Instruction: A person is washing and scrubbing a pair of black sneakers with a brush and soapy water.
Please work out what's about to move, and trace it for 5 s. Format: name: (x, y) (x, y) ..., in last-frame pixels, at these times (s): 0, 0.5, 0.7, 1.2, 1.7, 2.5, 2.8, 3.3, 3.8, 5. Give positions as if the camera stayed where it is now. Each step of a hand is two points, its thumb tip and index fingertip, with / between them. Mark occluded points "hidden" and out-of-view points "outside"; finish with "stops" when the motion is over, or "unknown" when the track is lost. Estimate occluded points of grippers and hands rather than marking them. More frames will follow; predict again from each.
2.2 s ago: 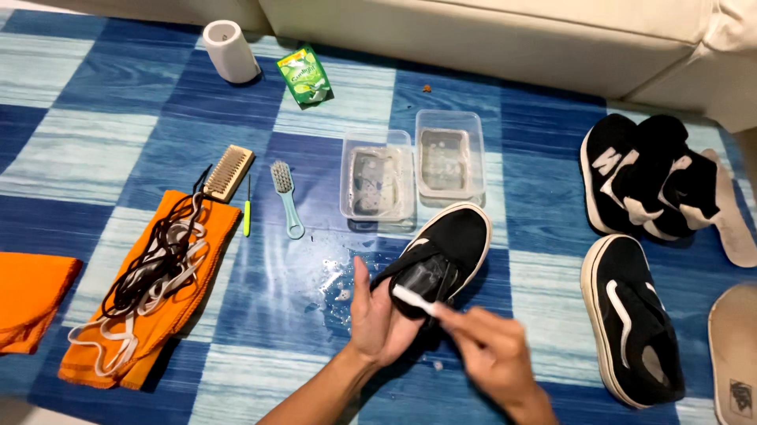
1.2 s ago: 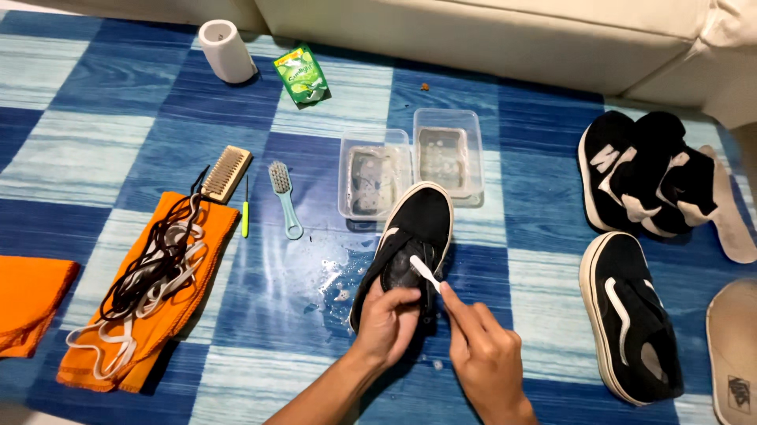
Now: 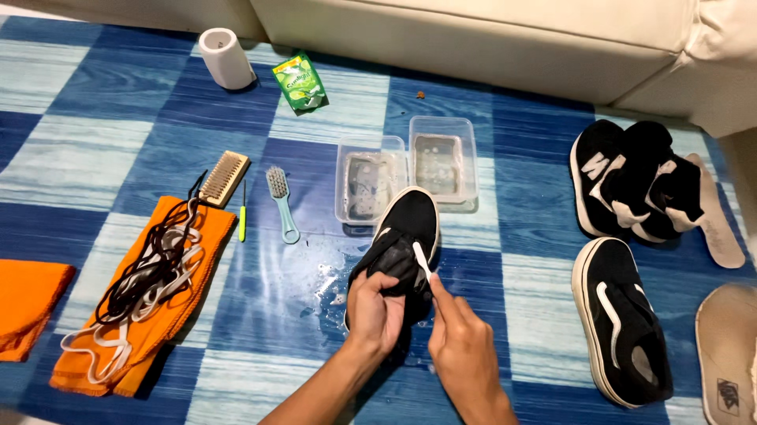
black sneaker with white side stripe: (400, 250) (405, 250) (409, 252) (412, 252) (416, 254) (422, 264) (424, 267) (407, 253) (416, 270) (402, 262)
white toothbrush: (428, 273) (406, 308) (438, 284) (412, 305) (427, 296) (442, 283) (441, 287) (443, 292) (449, 288) (439, 287)
left hand: (395, 281)/(387, 256) (380, 261)/(398, 248) (379, 257)/(405, 244) (372, 254)/(410, 242) (373, 252)/(413, 241) (369, 255)/(430, 247) (366, 258)/(428, 246) (399, 266)/(408, 243) (408, 315)/(422, 260) (349, 237)/(407, 236)
right hand: (438, 307)/(431, 277) (425, 339)/(415, 311) (452, 319)/(440, 290) (429, 331)/(419, 305) (436, 321)/(427, 296) (447, 312)/(438, 288) (446, 316)/(436, 293) (454, 314)/(450, 293) (463, 308)/(454, 293) (448, 314)/(439, 301)

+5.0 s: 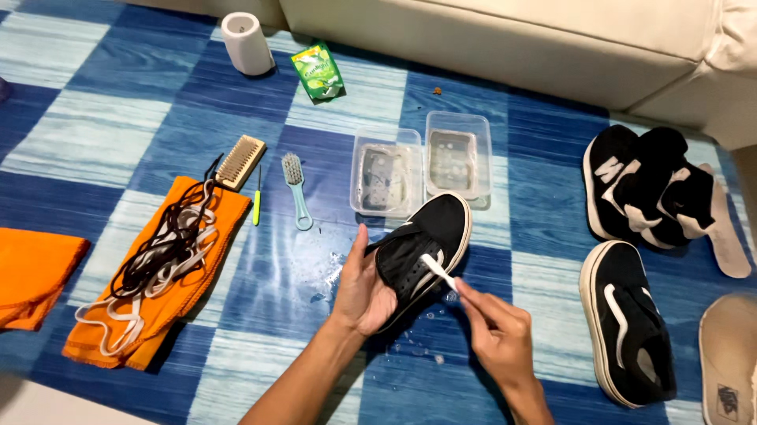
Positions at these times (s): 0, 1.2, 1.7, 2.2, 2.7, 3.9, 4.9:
black sneaker with white side stripe: (416, 254) (425, 260) (406, 269) (408, 268) (408, 271) (407, 269) (412, 275)
white toothbrush: (451, 281) (482, 181) (498, 238) (449, 298) (457, 290) (466, 269) (461, 290)
left hand: (365, 227)/(422, 229) (387, 258)/(426, 244) (409, 291)/(429, 289) (394, 296)/(422, 331) (397, 294)/(449, 304) (391, 293)/(409, 333) (465, 368)/(444, 277)
right hand: (459, 308)/(451, 295) (498, 191)/(482, 178) (507, 252)/(499, 235) (466, 305)/(460, 291) (466, 307)/(460, 293) (471, 290)/(469, 276) (475, 304)/(468, 290)

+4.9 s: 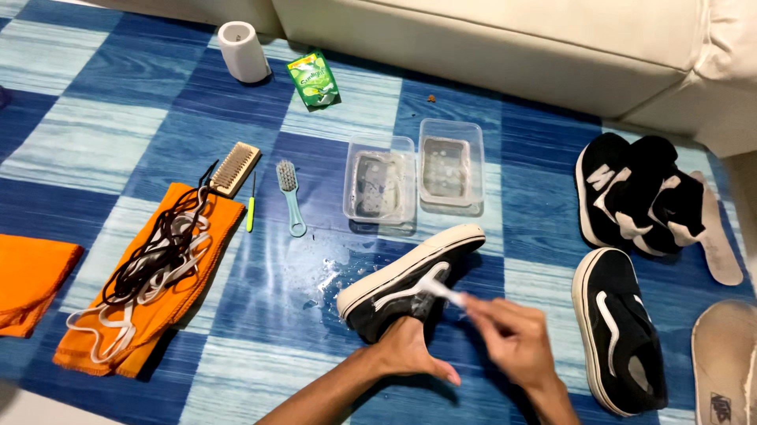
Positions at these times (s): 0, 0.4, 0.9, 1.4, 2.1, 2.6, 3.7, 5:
black sneaker with white side stripe: (407, 283) (405, 282) (402, 282) (403, 279) (402, 276) (401, 287) (425, 327) (407, 329)
white toothbrush: (455, 299) (455, 300) (465, 278) (469, 269) (450, 286) (450, 290) (522, 236) (427, 298)
left hand: (459, 377)/(439, 285) (456, 371)/(434, 283) (452, 362)/(433, 281) (416, 345)/(441, 275) (404, 335)/(443, 284) (465, 371)/(431, 296) (422, 338)/(418, 317) (349, 259)/(419, 279)
right hand: (469, 313)/(462, 298) (468, 315)/(460, 303) (469, 296)/(466, 284) (468, 290)/(469, 278) (465, 294)/(464, 283) (465, 296)/(463, 284) (529, 249)/(526, 234) (449, 305)/(431, 289)

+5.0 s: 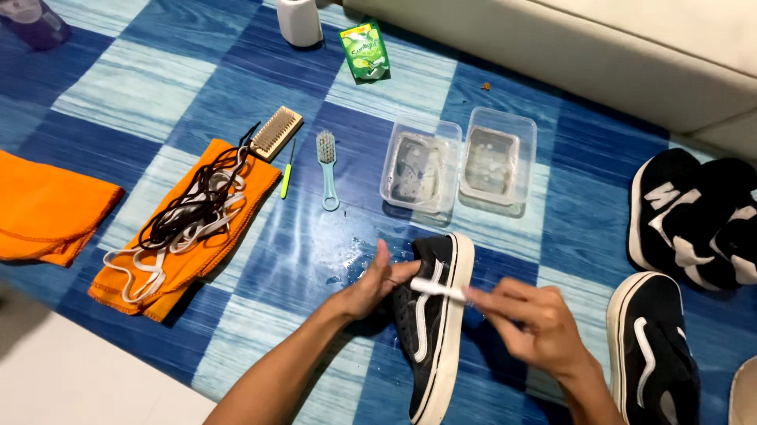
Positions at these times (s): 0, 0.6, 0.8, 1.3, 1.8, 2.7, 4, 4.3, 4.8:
black sneaker with white side stripe: (433, 321) (434, 321) (432, 317) (434, 323) (433, 323) (438, 329) (448, 320) (453, 323) (479, 332)
white toothbrush: (459, 294) (453, 309) (453, 321) (455, 308) (459, 302) (480, 293) (485, 311) (510, 292) (531, 338)
left hand: (384, 242)/(451, 273) (380, 242)/(451, 268) (382, 244)/(451, 268) (386, 245)/(456, 271) (386, 244)/(455, 264) (394, 266)/(465, 280) (392, 312)/(436, 328) (407, 331)/(430, 330) (452, 413)/(446, 347)
right hand: (480, 304)/(467, 285) (484, 314)/(462, 297) (479, 321)/(461, 304) (486, 317)/(461, 303) (483, 321)/(459, 310) (485, 309)/(485, 298) (507, 314)/(500, 300) (527, 315)/(519, 295) (545, 337)/(546, 312)

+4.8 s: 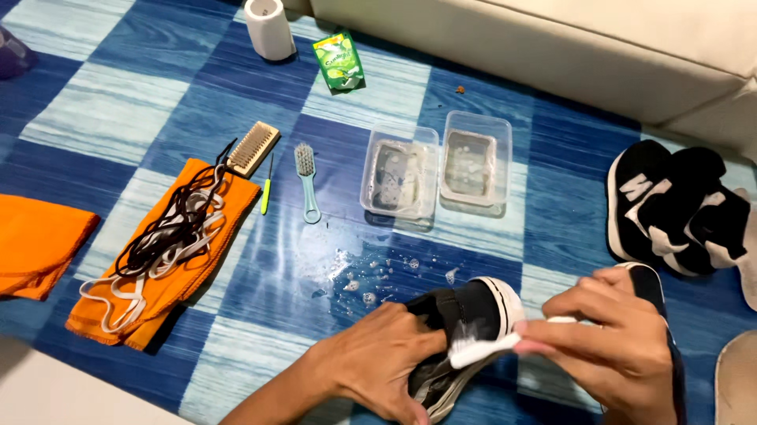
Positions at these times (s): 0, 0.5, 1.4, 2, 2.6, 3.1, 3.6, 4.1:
black sneaker with white side stripe: (461, 338) (478, 347) (475, 341) (477, 337) (477, 358) (482, 351) (461, 337) (441, 308)
white toothbrush: (510, 341) (536, 325) (540, 317) (544, 308) (548, 358) (544, 342) (565, 312) (527, 301)
left hand: (438, 423)/(431, 355) outside/(431, 364) outside/(450, 351) outside/(460, 351) (448, 385)/(483, 383) (452, 378)/(472, 378) (462, 383)/(431, 349) (450, 367)/(435, 307)
right hand: (524, 339)/(523, 314) (552, 333)/(549, 311) (556, 326)/(548, 306) (567, 330)/(560, 316) (561, 368)/(554, 352) (551, 357)/(551, 338) (564, 313)/(583, 298) (530, 311)/(533, 296)

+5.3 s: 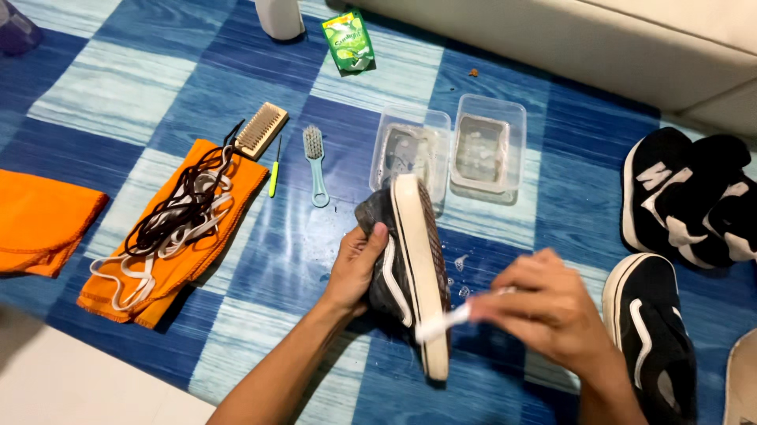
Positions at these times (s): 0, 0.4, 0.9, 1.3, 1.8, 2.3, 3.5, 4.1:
black sneaker with white side stripe: (406, 272) (391, 262) (386, 259) (393, 259) (394, 277) (403, 291) (412, 272) (413, 277)
white toothbrush: (464, 313) (469, 326) (486, 305) (502, 268) (548, 211) (571, 279) (496, 211) (456, 241)
left hand: (382, 226)/(400, 222) (352, 217)/(365, 206) (342, 215)/(354, 206) (345, 212)/(360, 204) (338, 218)/(373, 221) (359, 230)/(383, 224) (372, 215)/(392, 215) (387, 222)/(402, 219)
right hand: (484, 307)/(470, 297) (481, 327)/(475, 313) (498, 317)/(495, 299) (512, 280)/(513, 268) (575, 232)/(560, 213) (590, 307)/(596, 287) (505, 225)/(499, 213) (479, 264)/(460, 250)

